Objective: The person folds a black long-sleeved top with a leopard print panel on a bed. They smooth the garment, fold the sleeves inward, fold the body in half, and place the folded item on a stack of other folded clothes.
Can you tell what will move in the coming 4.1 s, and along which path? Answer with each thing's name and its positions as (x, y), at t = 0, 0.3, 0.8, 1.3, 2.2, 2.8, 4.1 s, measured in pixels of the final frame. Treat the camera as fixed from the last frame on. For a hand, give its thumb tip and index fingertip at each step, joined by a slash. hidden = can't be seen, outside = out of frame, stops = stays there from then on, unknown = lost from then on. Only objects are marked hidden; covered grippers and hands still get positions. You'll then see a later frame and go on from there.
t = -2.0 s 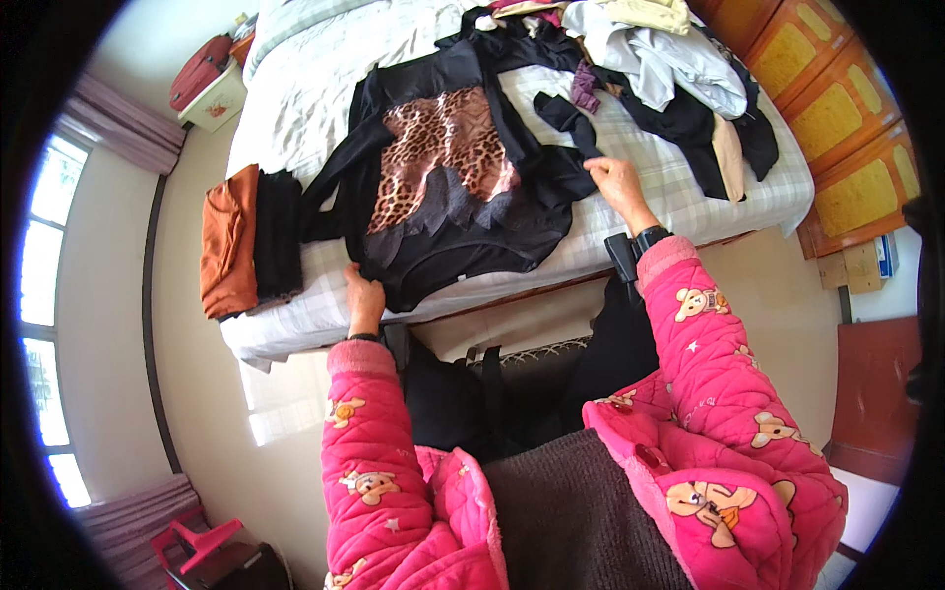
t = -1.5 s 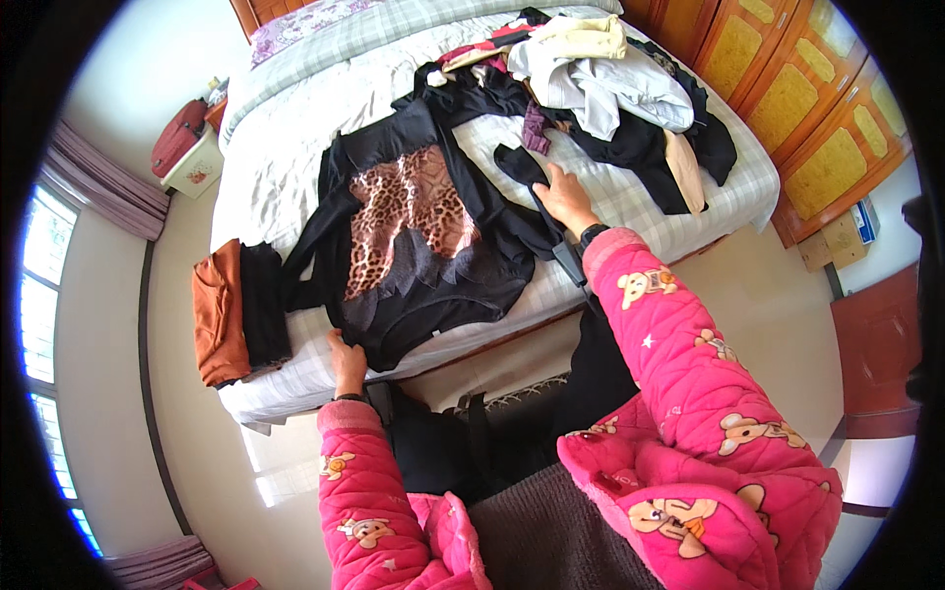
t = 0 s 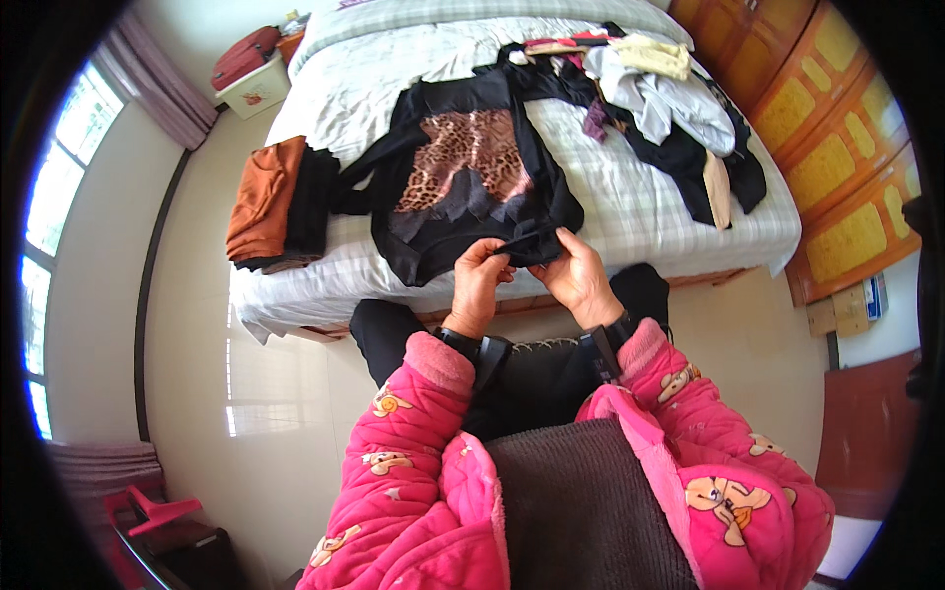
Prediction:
left hand: (503, 256)/(506, 245) (517, 265)/(516, 261) (506, 263)/(505, 252) (417, 266)/(402, 261) (434, 255)/(432, 251) (423, 235)/(431, 233) (426, 237)/(430, 239)
right hand: (559, 227)/(546, 222) (549, 237)/(543, 235) (522, 285)/(525, 268) (595, 182)/(589, 179) (447, 214)/(446, 209) (440, 229)/(439, 227) (547, 267)/(547, 270)

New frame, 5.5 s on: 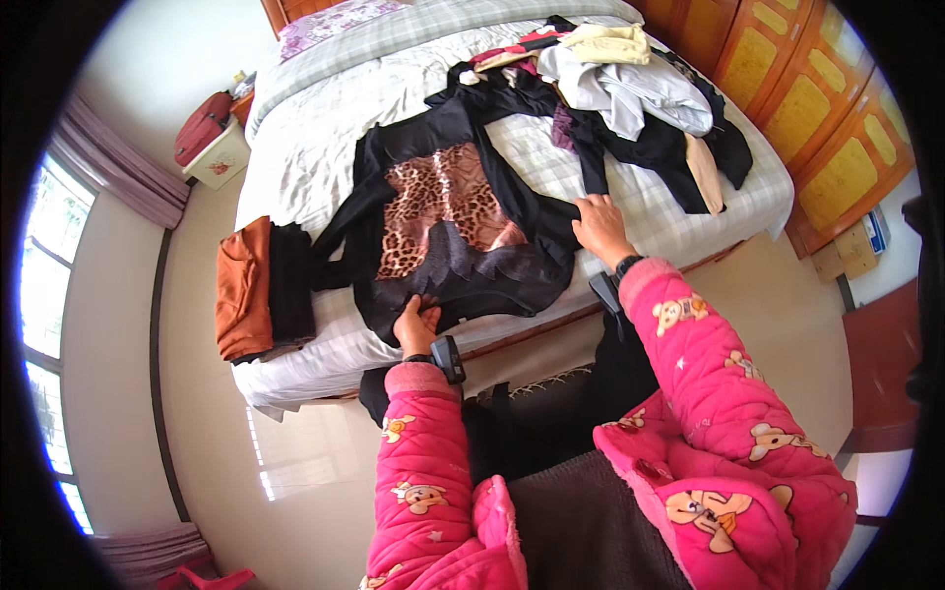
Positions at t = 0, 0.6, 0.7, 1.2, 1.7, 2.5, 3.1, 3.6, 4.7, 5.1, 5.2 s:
black long-sleeved top with leopard print panel: (443, 209) (452, 214) (449, 215) (445, 214) (448, 217) (446, 216) (443, 212) (458, 228) (486, 276) stops
left hand: (413, 295)/(419, 296) (410, 297)/(416, 298) (411, 296)/(417, 298) (419, 297)/(424, 298) (418, 299)/(421, 313) (421, 303)/(423, 318) (371, 306)/(367, 311) (396, 346)/(390, 352) (354, 294)/(351, 299) (395, 218)/(384, 220) (393, 215)/(388, 220)
right hand: (570, 222)/(575, 213) (580, 220)/(577, 211) (561, 242)/(553, 228) (561, 260)/(549, 241) (515, 269)/(499, 257) (502, 301)/(479, 291) (530, 298)/(528, 290) (558, 303)/(557, 303) (588, 250)/(595, 253) (524, 176)/(526, 173) (517, 170)/(519, 164)

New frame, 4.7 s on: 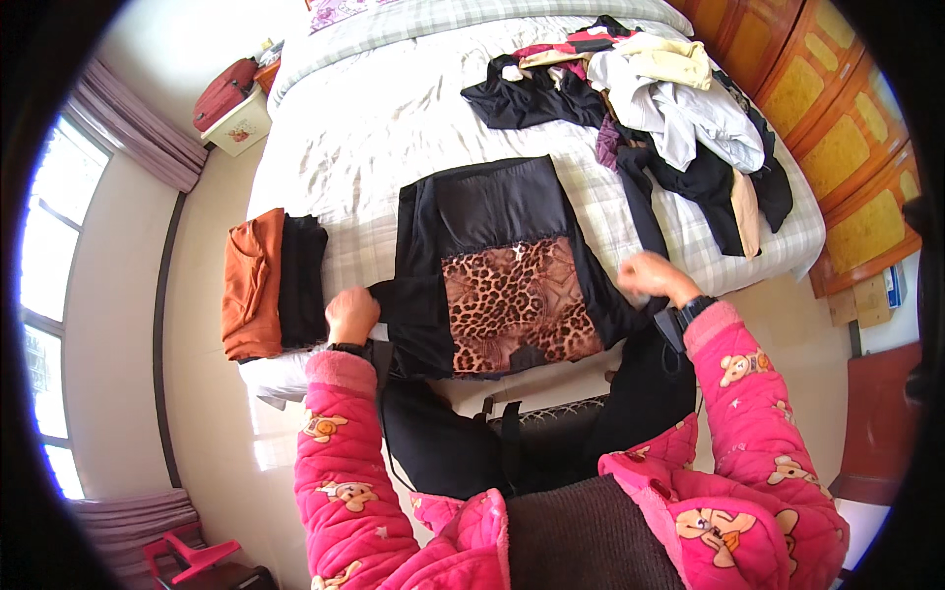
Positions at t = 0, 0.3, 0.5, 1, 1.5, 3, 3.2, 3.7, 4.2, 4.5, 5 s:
black long-sleeved top with leopard print panel: (511, 292) (512, 291) (512, 292) (489, 294) (488, 294) (498, 188) (497, 193) (503, 204) stops
left hand: (370, 297)/(367, 301) (421, 219)/(409, 219) (419, 215)/(413, 219) (356, 233)/(357, 211) (373, 248)/(368, 249) (441, 324)/(437, 292) (447, 314)/(445, 279) (433, 330)/(439, 320) (454, 281)/(458, 255) (466, 298)/(483, 274) (479, 304)/(481, 277)
right hand: (620, 280)/(627, 282) (563, 190)/(565, 186) (556, 182)/(558, 175) (539, 183)/(524, 163) (536, 197)/(532, 186) (617, 264)/(613, 241) (593, 277)/(585, 255) (628, 287)/(630, 284) (582, 312)/(571, 289) (582, 316)/(572, 291) (597, 305)/(593, 294)

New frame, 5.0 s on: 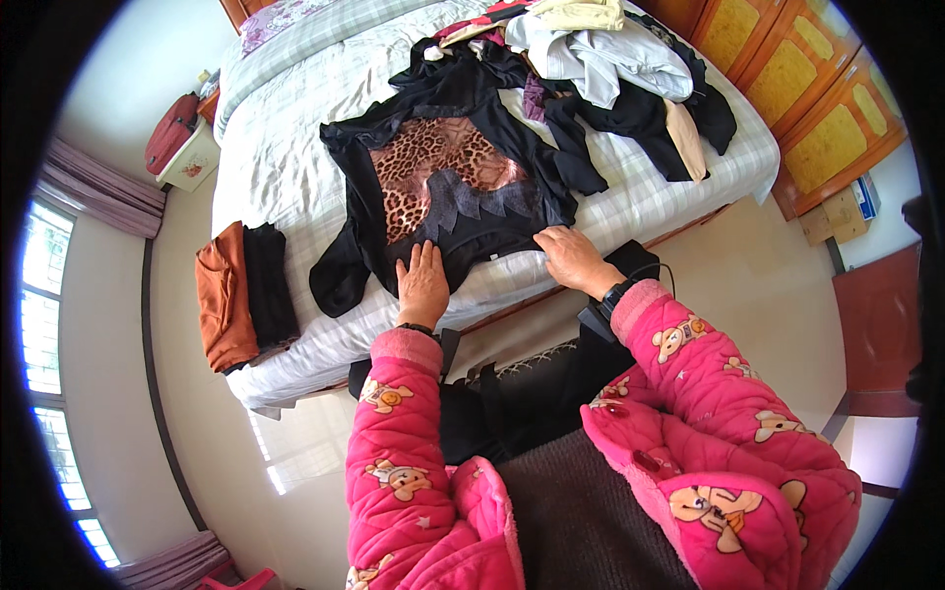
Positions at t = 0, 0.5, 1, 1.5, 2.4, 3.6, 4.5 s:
black long-sleeved top with leopard print panel: (443, 174) (440, 176) (429, 120) (459, 69) (507, 25) (454, 234) (499, 239)
left hand: (435, 272)/(433, 248) (426, 294)/(423, 283) (327, 169)/(327, 166) (279, 10)/(273, 2) outside (390, 300)/(379, 295) (492, 309)/(481, 297)
right hand: (548, 251)/(541, 241) (555, 237)/(549, 236) (528, 85)/(546, 88) outside unknown

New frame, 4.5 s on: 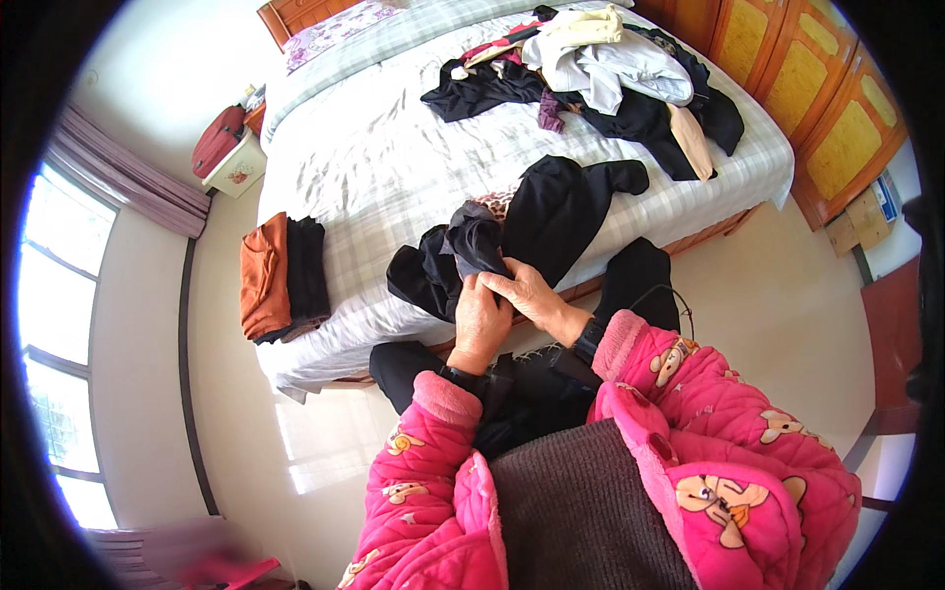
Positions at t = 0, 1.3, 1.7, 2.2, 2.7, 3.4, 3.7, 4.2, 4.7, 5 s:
black long-sleeved top with leopard print panel: (509, 229) (494, 62) (558, 77) (607, 68) (582, 80) (524, 79) (540, 57) (573, 98) (532, 84) (589, 113)
left hand: (501, 291)/(492, 280) (539, 211)/(467, 164) (547, 303)/(559, 270) (503, 283)/(510, 255) (464, 220)/(468, 216) (498, 253)/(494, 217) (535, 227)/(520, 198) (305, 208)/(305, 205) (167, 179)/(172, 173) (211, 179)/(226, 172)

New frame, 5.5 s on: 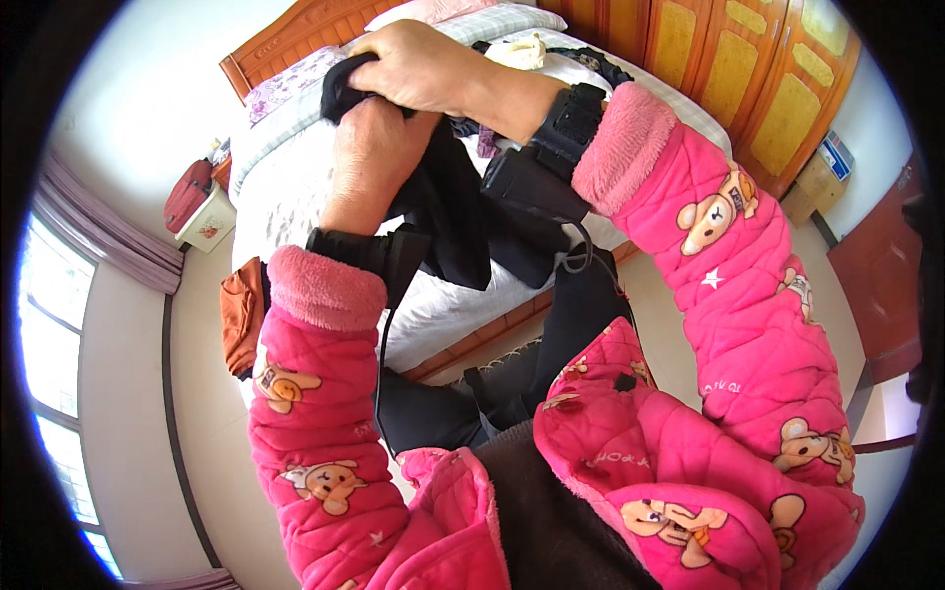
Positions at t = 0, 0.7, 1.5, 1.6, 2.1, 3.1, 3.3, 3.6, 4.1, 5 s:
black long-sleeved top with leopard print panel: (440, 199) (333, 159) (378, 186) (382, 187) (419, 211) (419, 275) (406, 269) (410, 237) (403, 241) (395, 280)
left hand: (436, 118)/(399, 112) (156, 84)/(169, 49) (239, 251)/(253, 252) (248, 258)/(258, 261) (339, 359)/(340, 366) (184, 352)/(178, 328) (222, 255)/(208, 235) (315, 264)/(291, 251) (337, 304)/(334, 307) (404, 320)/(401, 313)
right hand: (350, 75)/(350, 65) (508, 249)/(497, 257) (515, 111)/(514, 112) (514, 119)/(514, 121) (536, 204)/(538, 203) (548, 180)/(544, 173) (507, 144)/(501, 138) (512, 182)/(512, 180) (481, 220)/(491, 217) (472, 252)/(483, 250)

